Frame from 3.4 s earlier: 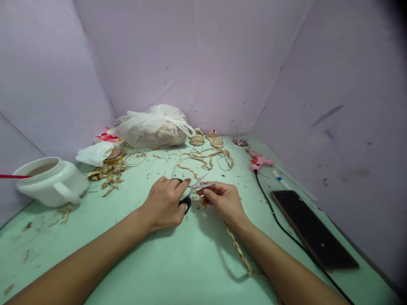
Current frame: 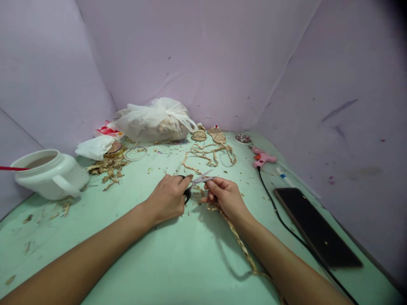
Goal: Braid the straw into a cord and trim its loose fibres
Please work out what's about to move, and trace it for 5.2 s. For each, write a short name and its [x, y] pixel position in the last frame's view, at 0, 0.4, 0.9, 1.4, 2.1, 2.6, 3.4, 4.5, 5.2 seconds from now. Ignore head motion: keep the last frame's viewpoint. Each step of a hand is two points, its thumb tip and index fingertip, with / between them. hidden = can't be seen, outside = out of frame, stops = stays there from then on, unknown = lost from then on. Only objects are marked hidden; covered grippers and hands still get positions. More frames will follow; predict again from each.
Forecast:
black-handled scissors: [193, 183] [193, 184] [193, 184] [175, 166] [177, 164] [179, 163] [194, 186] [184, 171] [181, 171]
braided straw cord: [206, 180] [206, 180] [205, 182] [205, 181] [186, 200] [193, 191] [206, 185] [206, 180] [202, 180]
left hand: [182, 196]/[192, 180] [182, 195]/[191, 183] [181, 197]/[192, 181] [183, 177]/[180, 165] [188, 175]/[182, 165] [192, 175]/[184, 164] [185, 200]/[193, 181] [179, 187]/[186, 184] [185, 185]/[186, 171]
right hand: [205, 182]/[206, 188] [206, 181]/[206, 185] [203, 184]/[204, 189] [205, 182]/[203, 181] [190, 207]/[187, 211] [191, 198]/[188, 199] [203, 185]/[203, 185] [206, 184]/[204, 183] [204, 183]/[201, 185]

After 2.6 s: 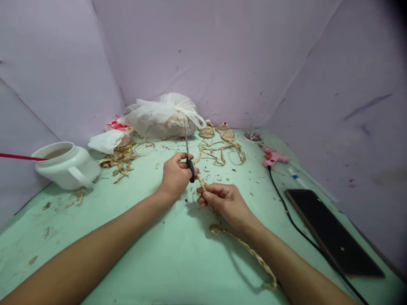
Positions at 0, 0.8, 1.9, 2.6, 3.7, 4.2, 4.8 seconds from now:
black-handled scissors: [188, 158] [203, 183] [193, 168] [190, 167] [201, 181] [201, 181] [186, 165]
braided straw cord: [203, 187] [216, 181] [216, 177] [211, 177] [213, 179] [213, 178] [215, 183]
left hand: [201, 172]/[193, 160] [193, 196]/[202, 177] [188, 183]/[194, 181] [194, 181]/[195, 167] [191, 192]/[200, 173] [187, 191]/[199, 175] [194, 177]/[190, 166]
right hand: [200, 194]/[197, 195] [213, 181]/[212, 182] [216, 180]/[214, 179] [214, 179]/[211, 182] [216, 184]/[213, 182] [217, 183]/[215, 183] [216, 186]/[214, 186]

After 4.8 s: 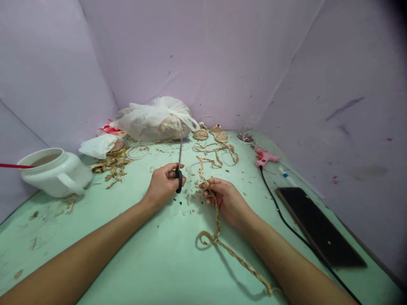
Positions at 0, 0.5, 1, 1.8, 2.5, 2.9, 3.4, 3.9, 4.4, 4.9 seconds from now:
black-handled scissors: [179, 168] [195, 181] [195, 183] [177, 167] [197, 183] [196, 182] [195, 182] [180, 167] [184, 162] [188, 168]
braided straw cord: [207, 185] [208, 176] [207, 179] [208, 177] [211, 177] [209, 178] [208, 178] [206, 180] [196, 188] [193, 197]
left hand: [187, 180]/[183, 168] [185, 194]/[194, 177] [185, 195]/[194, 176] [185, 178]/[183, 168] [187, 196]/[197, 178] [185, 195]/[196, 176] [181, 193]/[195, 182] [188, 179]/[184, 167] [196, 173]/[190, 162] [193, 181]/[191, 172]
right hand: [208, 188]/[206, 188] [210, 179]/[208, 179] [207, 183]/[205, 186] [210, 179]/[204, 177] [211, 178]/[206, 181] [208, 180]/[204, 186] [209, 178]/[206, 187] [205, 181]/[200, 181] [196, 192]/[193, 196] [191, 204]/[191, 213]

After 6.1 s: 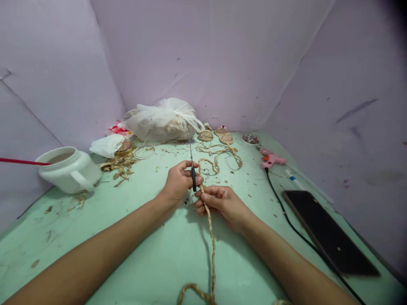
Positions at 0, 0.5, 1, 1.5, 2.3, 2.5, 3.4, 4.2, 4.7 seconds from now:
black-handled scissors: [193, 169] [189, 166] [188, 162] [186, 160] [192, 167] [201, 185] [200, 185] [184, 167] [182, 163]
braided straw cord: [203, 195] [200, 196] [199, 198] [205, 197] [215, 182] [217, 184] [215, 186] [206, 188] [194, 202]
left hand: [205, 179]/[196, 167] [201, 177]/[192, 166] [200, 174]/[192, 163] [196, 174]/[191, 161] [195, 181]/[194, 172] [190, 196]/[200, 182] [188, 196]/[199, 186] [195, 175]/[189, 168] [192, 174]/[186, 164]
right hand: [201, 195]/[196, 197] [199, 205]/[197, 213] [198, 209]/[200, 217] [200, 206]/[210, 205] [211, 183]/[213, 189] [212, 184]/[211, 185] [210, 186]/[209, 186] [205, 193]/[205, 193] [195, 213]/[198, 214]

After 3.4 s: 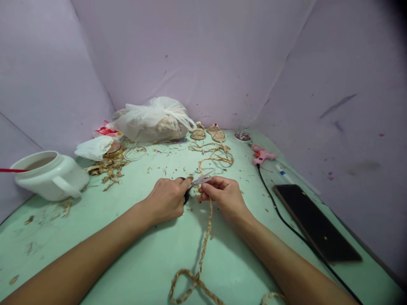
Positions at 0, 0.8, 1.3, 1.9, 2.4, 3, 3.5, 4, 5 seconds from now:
black-handled scissors: [192, 185] [174, 167] [172, 164] [169, 161] [175, 166] [180, 168] [195, 186] [194, 187] [188, 175]
braided straw cord: [206, 185] [196, 188] [184, 202] [188, 201] [192, 195] [194, 192] [204, 184] [204, 185] [205, 177]
left hand: [180, 196]/[191, 186] [186, 175]/[180, 168] [182, 175]/[176, 164] [180, 175]/[175, 163] [187, 178]/[180, 166] [189, 176]/[183, 168] [184, 199]/[194, 181] [182, 200]/[192, 187] [181, 189]/[187, 179]
right hand: [201, 185]/[200, 186] [195, 193]/[196, 192] [185, 214]/[189, 215] [189, 216]/[185, 211] [191, 203]/[187, 201] [191, 194]/[192, 197] [201, 185]/[202, 184] [200, 188]/[201, 189] [206, 183]/[198, 180]

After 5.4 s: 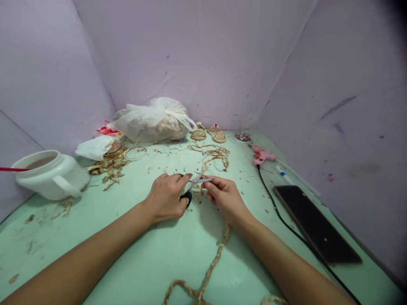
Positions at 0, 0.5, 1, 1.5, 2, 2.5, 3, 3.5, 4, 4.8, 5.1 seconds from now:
black-handled scissors: [192, 184] [192, 184] [193, 185] [190, 178] [175, 167] [177, 163] [169, 147] [182, 160] [167, 150] [183, 162] [186, 164]
braided straw cord: [205, 180] [205, 181] [204, 182] [205, 180] [202, 184] [186, 197] [192, 196] [189, 196] [190, 200] [192, 191] [194, 189]
left hand: [184, 197]/[192, 177] [179, 196]/[194, 182] [182, 196]/[192, 177] [181, 190]/[190, 184] [186, 177]/[180, 169] [181, 167]/[183, 164] [177, 161]/[173, 147] [174, 172]/[182, 160] [171, 163]/[170, 153] [191, 175]/[187, 164] [193, 173]/[189, 166]
right hand: [204, 184]/[203, 189] [205, 184]/[202, 190] [203, 185]/[201, 190] [204, 183]/[201, 183] [198, 189]/[198, 176] [191, 204]/[185, 195] [189, 196]/[185, 198] [190, 200]/[185, 208] [188, 208]/[183, 205] [192, 194]/[192, 190] [195, 191]/[196, 192]

